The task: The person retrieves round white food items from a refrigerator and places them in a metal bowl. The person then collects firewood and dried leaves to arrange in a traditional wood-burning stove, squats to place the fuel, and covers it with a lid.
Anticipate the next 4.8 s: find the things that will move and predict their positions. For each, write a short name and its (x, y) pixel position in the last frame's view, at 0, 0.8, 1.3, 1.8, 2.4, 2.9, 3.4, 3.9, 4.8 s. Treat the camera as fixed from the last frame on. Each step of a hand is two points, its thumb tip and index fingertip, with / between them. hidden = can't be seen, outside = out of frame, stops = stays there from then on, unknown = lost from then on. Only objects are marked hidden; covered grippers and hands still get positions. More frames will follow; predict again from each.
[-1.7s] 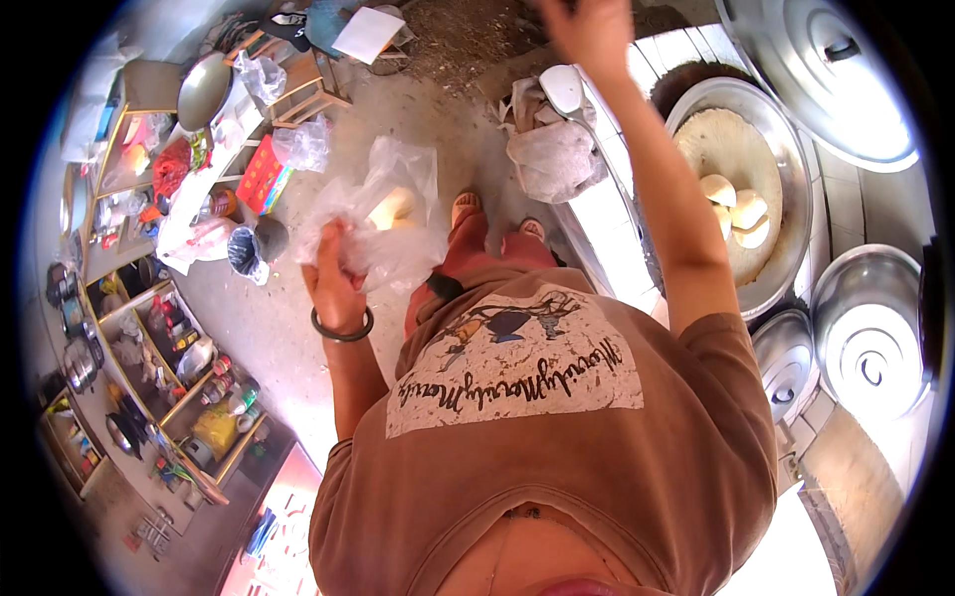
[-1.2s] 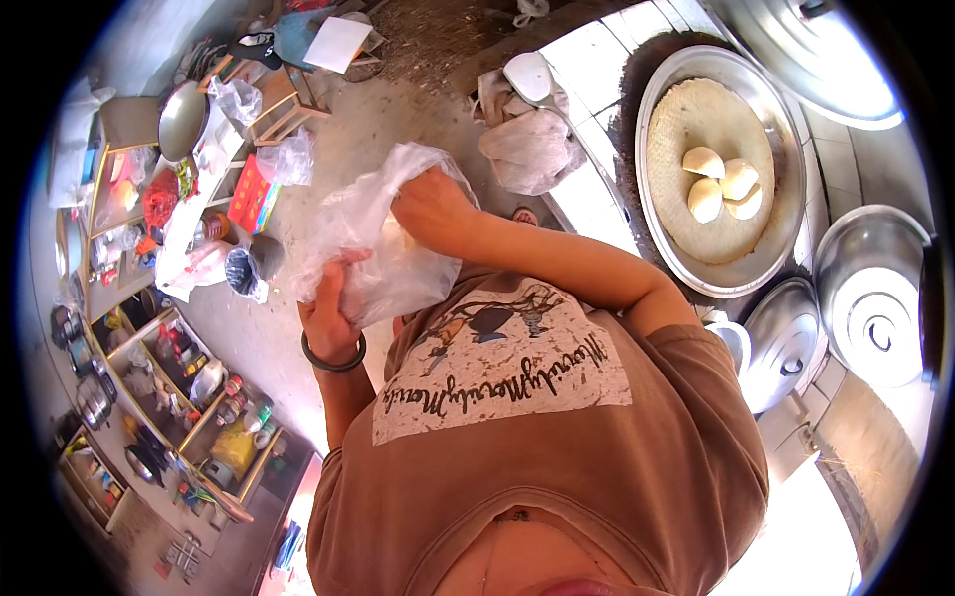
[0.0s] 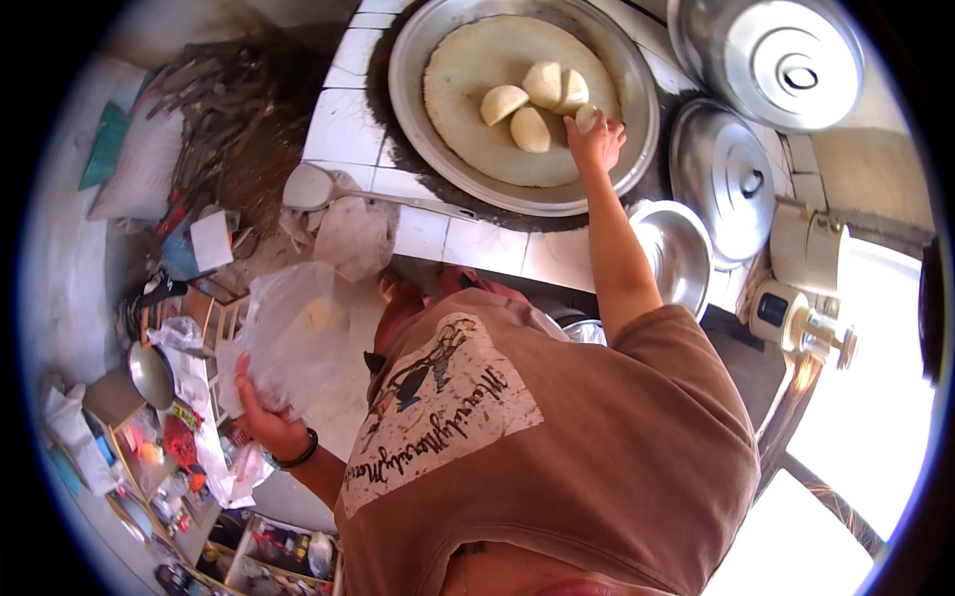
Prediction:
large clear plastic bag: (294, 331) (315, 357) (348, 341) (356, 331) (317, 353) (310, 375) (310, 368) (333, 387) (243, 437)
round white steamed bun: (588, 118) (572, 136) (572, 136) (572, 136) (572, 136) (572, 136) hidden hidden hidden
wedge of steamed bun: (315, 317) (335, 349) (372, 241) (503, 48) (504, 64) (504, 64) hidden hidden hidden
large metal pot lid: hidden hidden hidden hidden outside outside (515, 78) (533, 93) (503, 85)
left hand: (245, 383)/(242, 356) (298, 391)/(294, 369) (280, 348)/(290, 338) (280, 362)/(293, 352) (269, 410)/(278, 399) (268, 435)/(272, 419) (269, 437)/(272, 414) (294, 484)/(279, 439) (233, 448)/(233, 438)
right hand: (573, 123)/(602, 115) (361, 344)/(346, 323) (410, 254)/(377, 214) (511, 65)/(507, 38) outside outside (545, 15)/(569, 20) (568, 51)/(588, 56) (335, 131)/(325, 122)

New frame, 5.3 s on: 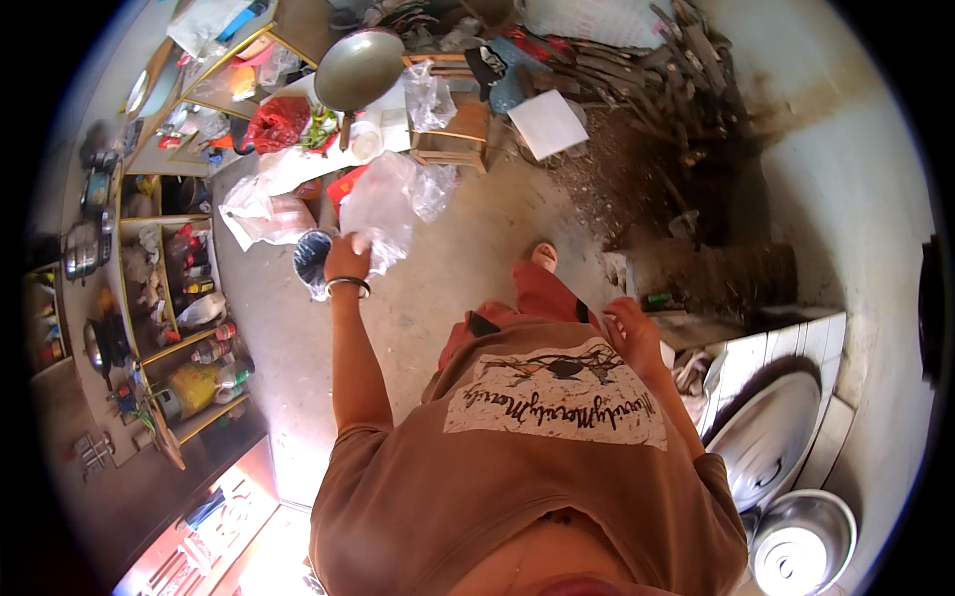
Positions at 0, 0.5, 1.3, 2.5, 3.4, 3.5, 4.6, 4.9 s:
large clear plastic bag: (380, 209) (253, 123) (282, 94) hidden hidden hidden hidden hidden
left hand: (365, 245)/(357, 236) (255, 134)/(244, 145) (274, 113)/(274, 130) (607, 84)/(598, 82) (680, 175)/(677, 166) (688, 181)/(686, 172) (699, 160)/(703, 155) (699, 169)/(703, 163)
right hand: (611, 321)/(612, 313) (589, 173)/(588, 169) (531, 154)/(532, 156) (621, 234)/(616, 239) (635, 199)/(640, 206) (629, 194)/(636, 204) (662, 190)/(674, 205) (681, 216)/(681, 223)

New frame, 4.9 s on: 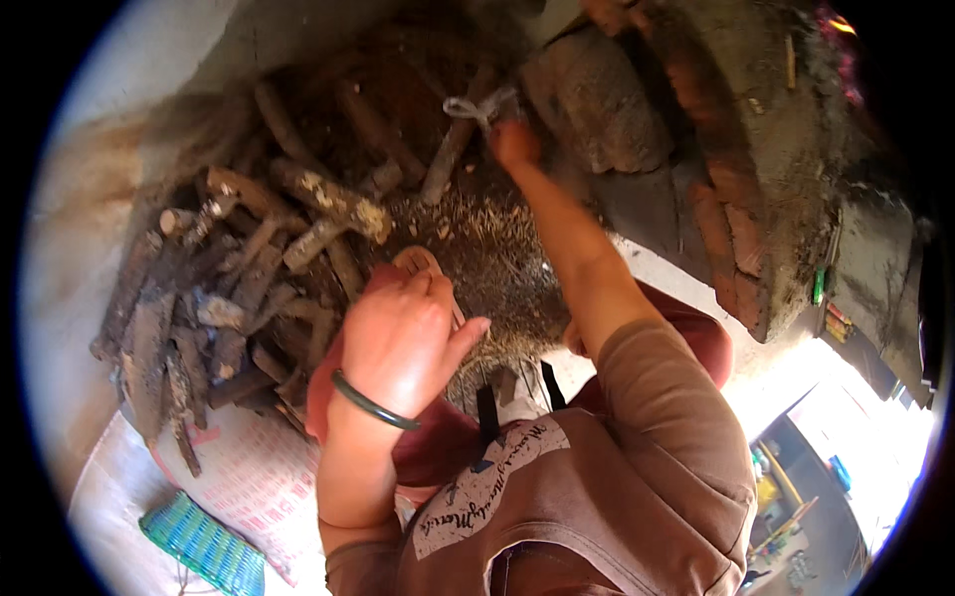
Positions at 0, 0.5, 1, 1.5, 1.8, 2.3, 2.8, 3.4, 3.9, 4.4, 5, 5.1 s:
small knotted plastic bag: (492, 110) (708, 288) hidden hidden hidden hidden hidden hidden hidden hidden hidden hidden
thin crooked firewood stick: hidden hidden hidden hidden (346, 346) (346, 346) (346, 346) (346, 346) (357, 314) (320, 343) (875, 397) (891, 346)
left hand: (473, 319)/(429, 312) (524, 304)/(471, 299) (549, 282)/(493, 271) (564, 295)/(520, 269) (414, 333)/(409, 298) (430, 318)/(434, 301) (425, 338)/(427, 324) (430, 353)/(438, 326) (369, 330)/(348, 326) (356, 360)/(344, 350) (754, 365)/(748, 307) (733, 352)/(725, 298)
right hand: (483, 134)/(494, 124) (718, 279)/(697, 269) unknown

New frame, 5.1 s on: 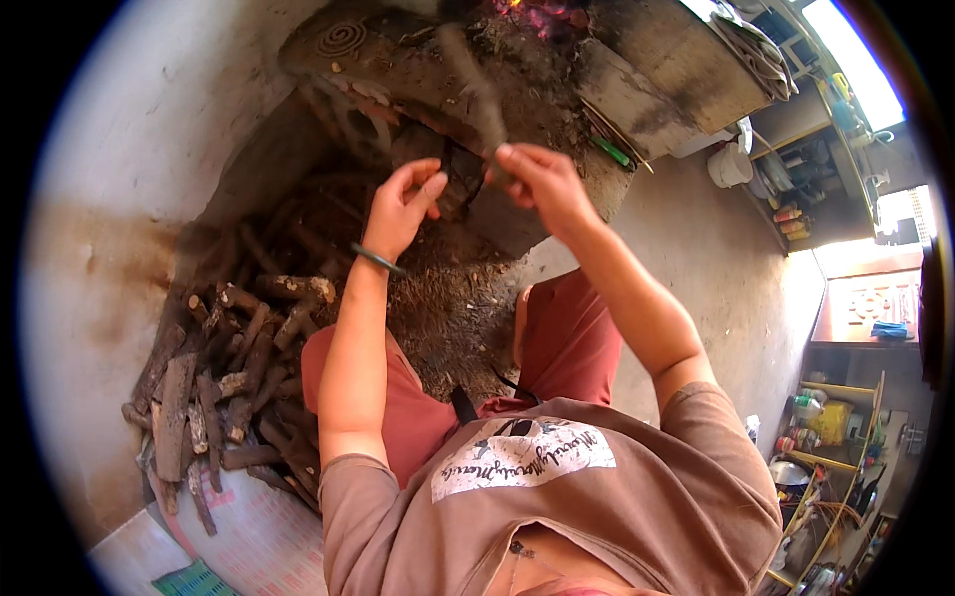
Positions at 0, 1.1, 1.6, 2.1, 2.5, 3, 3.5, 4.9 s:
slim pale-tipped firewood stick: (304, 501) (304, 501) (304, 501) (304, 501) (304, 501) (306, 487) (287, 500) (516, 59)
right hand: (502, 150)/(493, 164) (543, 9)/(554, 9) (451, 86)/(449, 76) (462, 272)/(435, 285) (480, 319)/(475, 323) (481, 351)/(478, 351) (459, 357)/(456, 356) (509, 79)/(496, 91)

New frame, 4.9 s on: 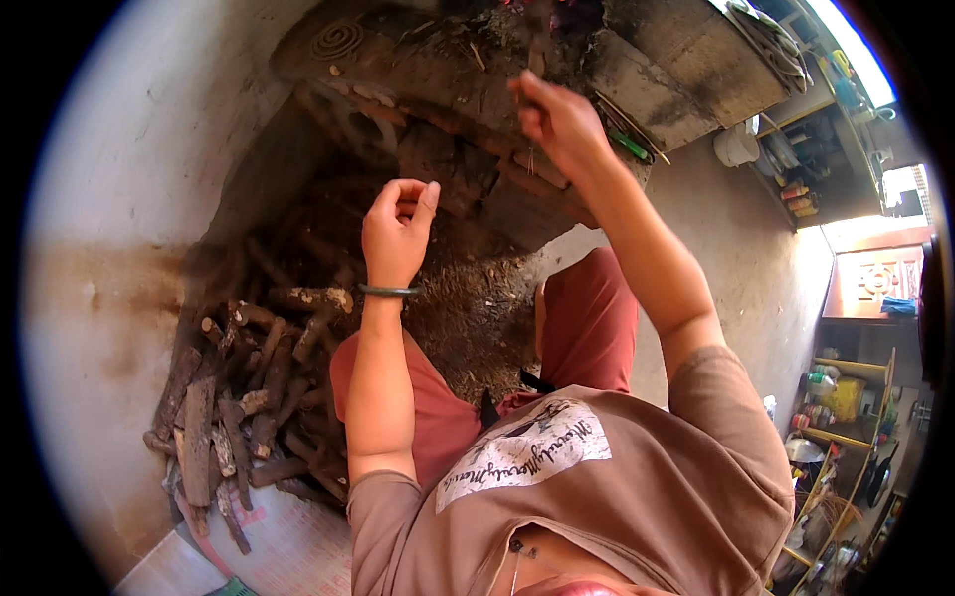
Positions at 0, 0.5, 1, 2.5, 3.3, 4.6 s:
short rough-barked firewood stick: hidden hidden hidden (297, 443) (357, 230) hidden
left hand: (435, 188)/(424, 196) (434, 192)/(419, 195) (439, 187)/(424, 190) (317, 453)/(313, 449) (372, 288)/(371, 274) (411, 190)/(404, 194)
right hand: (526, 77)/(511, 90) outside (484, 8)/(487, 11) (606, 287)/(610, 280) (395, 324)/(403, 306) (522, 173)/(517, 157)

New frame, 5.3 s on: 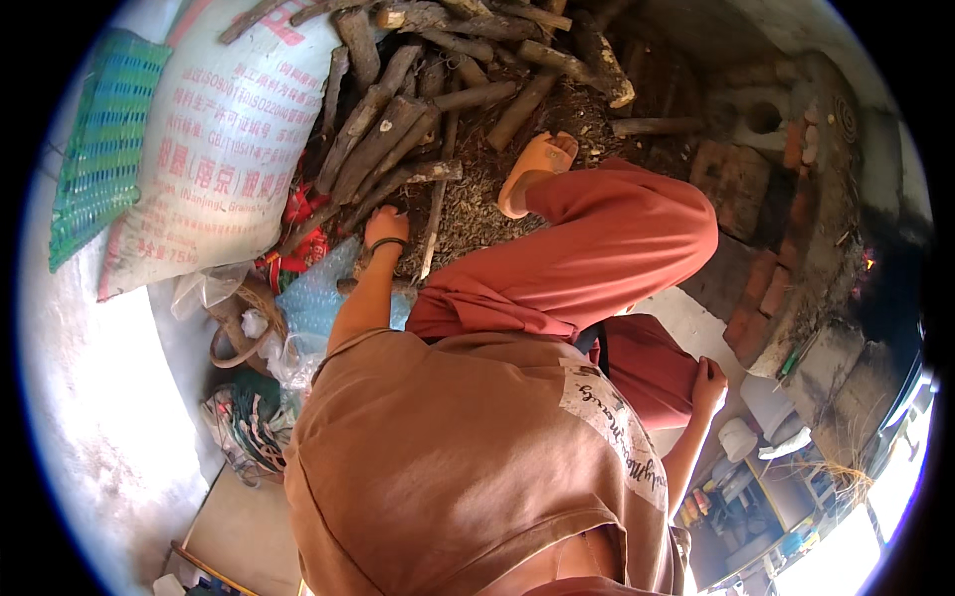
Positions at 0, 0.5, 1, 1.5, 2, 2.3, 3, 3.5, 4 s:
thick gray firewood stick: hidden hidden hidden (704, 52) (817, 344) (847, 310) hidden hidden hidden
left hand: (406, 214)/(395, 210) (413, 186)/(391, 175) (400, 189)/(392, 172) (648, 92)/(633, 27) (754, 374)/(788, 368) (797, 285)/(821, 278) (789, 252)/(805, 242) (790, 251)/(805, 237) (810, 278)/(825, 249)
right hand: (706, 356)/(706, 356) (706, 356)/(707, 355) (707, 353)/(708, 352) (725, 285)/(721, 268) (785, 363)/(787, 341) (830, 308)/(832, 308) (853, 269)/(852, 278) (860, 266)/(859, 279) (840, 263)/(844, 257)

